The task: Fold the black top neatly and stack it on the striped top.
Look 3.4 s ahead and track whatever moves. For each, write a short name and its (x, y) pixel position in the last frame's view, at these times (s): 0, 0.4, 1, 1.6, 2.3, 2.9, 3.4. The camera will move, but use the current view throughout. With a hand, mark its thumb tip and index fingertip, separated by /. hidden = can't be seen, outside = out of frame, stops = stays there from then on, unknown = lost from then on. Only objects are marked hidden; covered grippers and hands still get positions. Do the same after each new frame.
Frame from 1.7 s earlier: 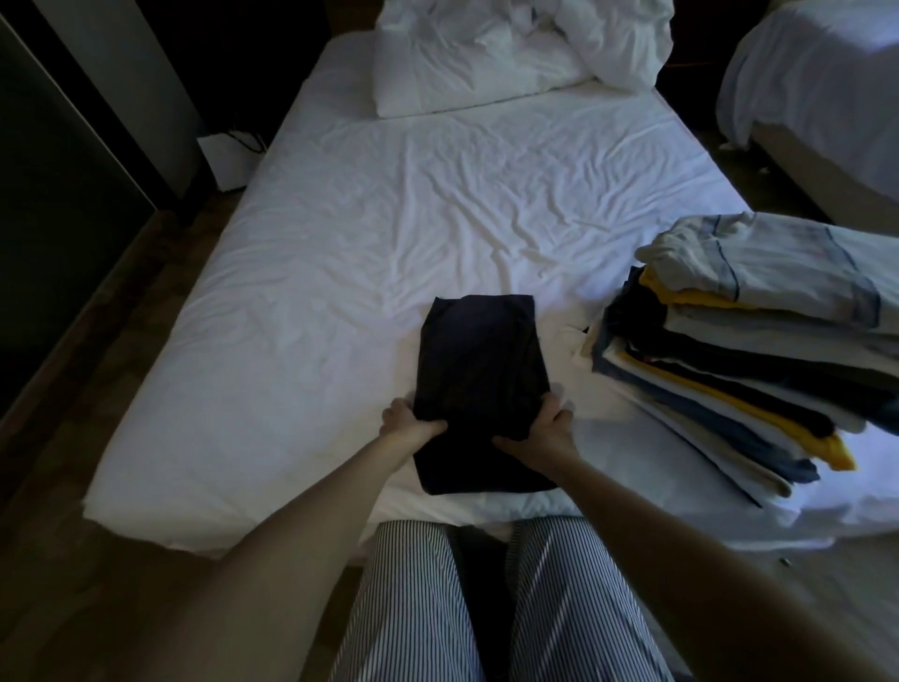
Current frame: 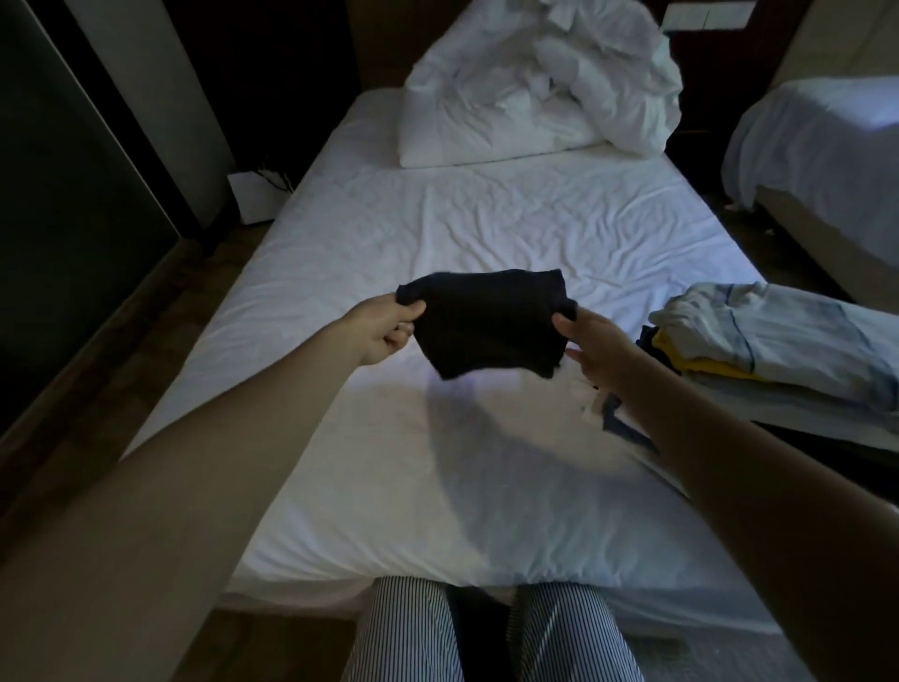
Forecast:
black top: (489, 322) (481, 461) (478, 450) (480, 456) (480, 458) (513, 394) (729, 282)
left hand: (420, 309)/(422, 304) (421, 509)/(424, 487) (431, 417)/(428, 421) (481, 446)/(485, 416) (438, 442)/(406, 437) (469, 383)/(466, 382) (665, 228)/(657, 238)
right hand: (554, 320)/(548, 313) (543, 516)/(535, 508) (521, 436)/(522, 429) (487, 452)/(487, 422) (527, 445)/(542, 443) (569, 383)/(571, 369) (826, 244)/(814, 251)

